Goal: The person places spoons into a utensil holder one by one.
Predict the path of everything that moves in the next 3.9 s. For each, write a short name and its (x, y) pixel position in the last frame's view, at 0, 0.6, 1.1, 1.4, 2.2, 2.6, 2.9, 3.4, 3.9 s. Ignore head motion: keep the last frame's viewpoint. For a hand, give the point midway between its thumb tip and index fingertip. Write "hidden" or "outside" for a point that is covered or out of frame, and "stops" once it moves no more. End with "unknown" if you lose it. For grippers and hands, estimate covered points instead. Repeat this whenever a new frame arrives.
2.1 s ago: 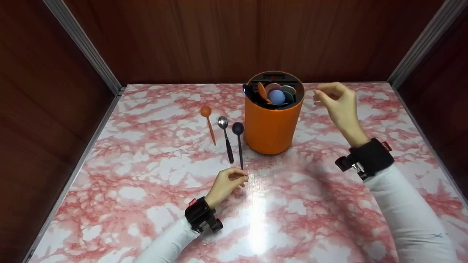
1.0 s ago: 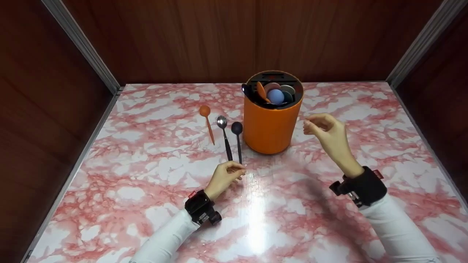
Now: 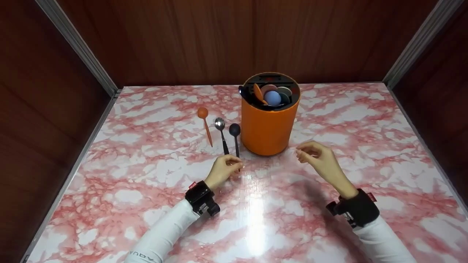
left hand: (246, 161) (241, 151) (236, 140) (235, 134) (228, 128) (227, 131) stops
right hand: (300, 148) (304, 157) (308, 161) (309, 163) (312, 166) stops

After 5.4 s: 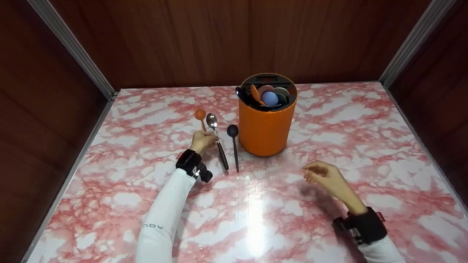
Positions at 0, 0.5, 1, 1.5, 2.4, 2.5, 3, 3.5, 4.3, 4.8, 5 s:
steel spoon with dark handle: (218, 141) (220, 141) (225, 142) (232, 145) (252, 155) (254, 156) (259, 160) (259, 161) (275, 142) (292, 122) (297, 114)
left hand: (221, 134) (222, 134) (228, 135) (234, 137) (255, 148) (256, 148) (261, 153) (262, 154) (258, 157) (255, 160) (253, 161)
right hand: (308, 168) (303, 167) (295, 164) (282, 163) (267, 167) (267, 167) (265, 169) (265, 170) (280, 152) (293, 132) (297, 126)

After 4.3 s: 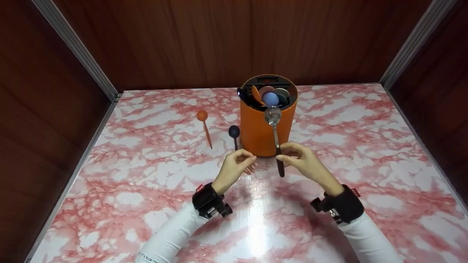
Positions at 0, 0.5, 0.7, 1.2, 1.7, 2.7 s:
steel spoon with dark handle: (276, 142) (292, 122) (297, 114) (309, 95) (308, 78) (301, 61)
left hand: (259, 157) (256, 160) (254, 161) (248, 163) stops
right hand: (280, 152) (294, 133) (297, 126) (305, 109) (305, 92) (298, 75)

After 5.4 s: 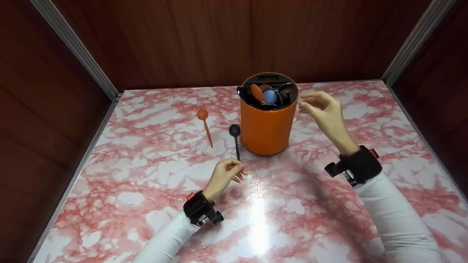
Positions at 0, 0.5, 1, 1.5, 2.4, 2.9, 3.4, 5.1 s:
left hand: (247, 164) (247, 163) (247, 161) (246, 159) (244, 147) (242, 139) stops
right hand: (305, 98) (306, 109) (304, 123) (303, 135) (307, 147) (310, 153) (316, 157) (318, 161)

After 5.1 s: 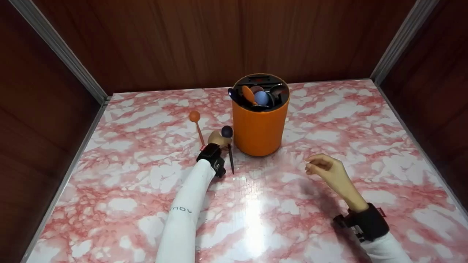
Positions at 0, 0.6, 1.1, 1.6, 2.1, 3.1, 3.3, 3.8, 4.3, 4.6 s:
black plastic spoon: (230, 150) (225, 148) (228, 147) (229, 147) (234, 150) (255, 157) (259, 159) (263, 162) (264, 163) (268, 158)
left hand: (232, 140) (228, 139) (229, 136) (231, 137) (235, 141) (257, 149) (261, 151) (265, 154) stops
right hand: (310, 160) (308, 160) (305, 160) (301, 160) (295, 162) (275, 166) (270, 168) (268, 169) (268, 168) (271, 164)

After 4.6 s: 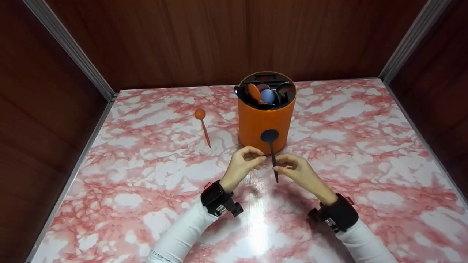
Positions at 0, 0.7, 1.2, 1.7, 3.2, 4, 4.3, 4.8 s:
black plastic spoon: (273, 156) (286, 132) (300, 104) (309, 80) (296, 60) (284, 95) stops
left hand: (268, 155) (261, 159) (256, 160) (255, 162) (255, 164) (254, 163) stops
right hand: (276, 163) (288, 140) (301, 114) (307, 91) (294, 72) (298, 80) (305, 84) (308, 95)

